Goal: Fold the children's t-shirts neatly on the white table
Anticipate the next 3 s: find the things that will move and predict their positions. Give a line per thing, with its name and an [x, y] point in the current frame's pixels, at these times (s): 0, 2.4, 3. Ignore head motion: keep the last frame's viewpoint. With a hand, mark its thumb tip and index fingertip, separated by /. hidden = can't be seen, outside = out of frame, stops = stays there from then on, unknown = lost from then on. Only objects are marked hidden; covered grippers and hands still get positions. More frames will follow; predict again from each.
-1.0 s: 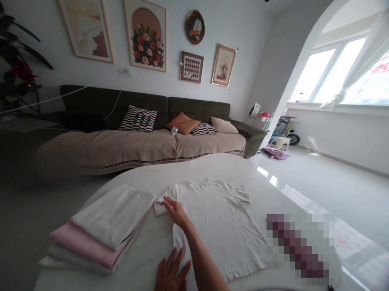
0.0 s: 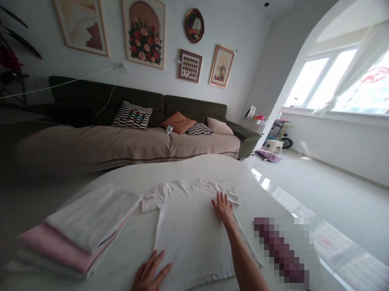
white t-shirt with cartoon print: [196, 230] [207, 230] [208, 231]
left hand: [153, 283]/[172, 265] [177, 177]/[176, 179] [188, 188]/[186, 184]

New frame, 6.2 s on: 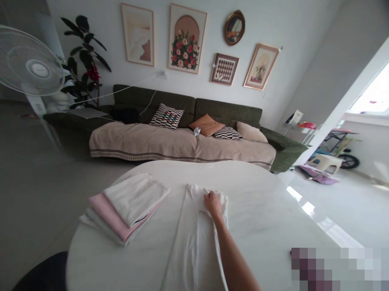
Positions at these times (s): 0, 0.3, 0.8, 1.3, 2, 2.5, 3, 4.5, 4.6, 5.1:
white t-shirt with cartoon print: [199, 236] [198, 235] [201, 233] [202, 242] [200, 245] [201, 247] [208, 255] [205, 242] stops
right hand: [208, 196]/[207, 198] [206, 191]/[205, 194] [222, 193]/[221, 193] [227, 226]/[221, 221] outside outside [235, 243]/[234, 241] [235, 224]/[238, 222] [235, 225]/[238, 222] [232, 224]/[234, 221]

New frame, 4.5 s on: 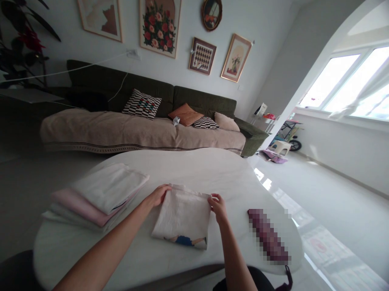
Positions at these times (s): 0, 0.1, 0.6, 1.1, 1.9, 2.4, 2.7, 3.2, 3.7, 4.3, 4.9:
white t-shirt with cartoon print: [183, 217] [183, 217] [181, 217] [190, 179] [170, 222] [179, 220] [180, 232] stops
left hand: [172, 186]/[173, 189] [171, 187]/[172, 189] [169, 193]/[167, 189] [166, 186]/[166, 178] [162, 251]/[167, 240] [168, 229]/[169, 212] [171, 261]/[172, 239] [176, 229]/[173, 207] unknown
right hand: [208, 198]/[210, 197] [208, 199]/[210, 197] [206, 199]/[207, 197] [220, 190]/[218, 187] [179, 239]/[175, 241] [182, 234]/[190, 216] [195, 227]/[193, 213] [183, 229]/[194, 215] [200, 207]/[195, 206] [203, 205]/[199, 207] [201, 203]/[197, 204]

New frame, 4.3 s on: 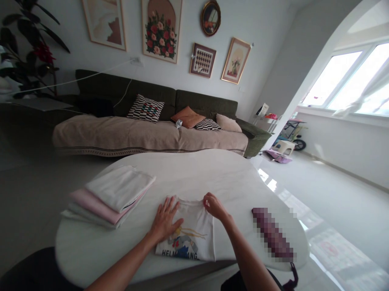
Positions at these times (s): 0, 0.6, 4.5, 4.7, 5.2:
white t-shirt with cartoon print: [188, 229] [188, 230] [241, 178] stops
white number 7 t-shirt with navy trim: [120, 187] [120, 187] [120, 187] [118, 186] [157, 172]

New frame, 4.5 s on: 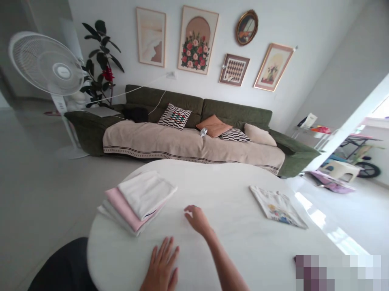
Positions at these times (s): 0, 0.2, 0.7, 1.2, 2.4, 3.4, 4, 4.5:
white number 7 t-shirt with navy trim: [147, 192] [145, 192] [184, 189] [233, 238] [263, 237] [234, 270] [217, 236] [217, 236]
left hand: [171, 267]/[181, 248] [169, 268]/[181, 248] [185, 249]/[177, 221] [193, 240]/[202, 245] [195, 154]/[194, 153] [190, 153]/[186, 152] [202, 248]/[201, 226] [204, 244]/[204, 225]

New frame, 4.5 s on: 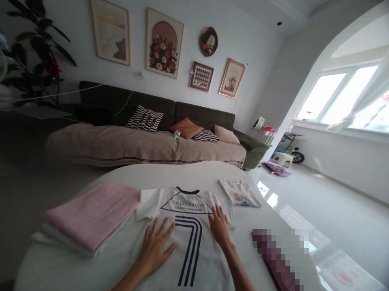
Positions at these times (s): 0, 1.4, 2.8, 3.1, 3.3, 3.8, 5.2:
left hand: [174, 245]/[175, 225] [179, 232]/[178, 213] [167, 275]/[170, 247] [164, 284]/[170, 248] [162, 283]/[170, 249] [160, 263]/[165, 243] [160, 262]/[164, 242]
right hand: [209, 217]/[211, 208] [168, 194]/[174, 187] unknown

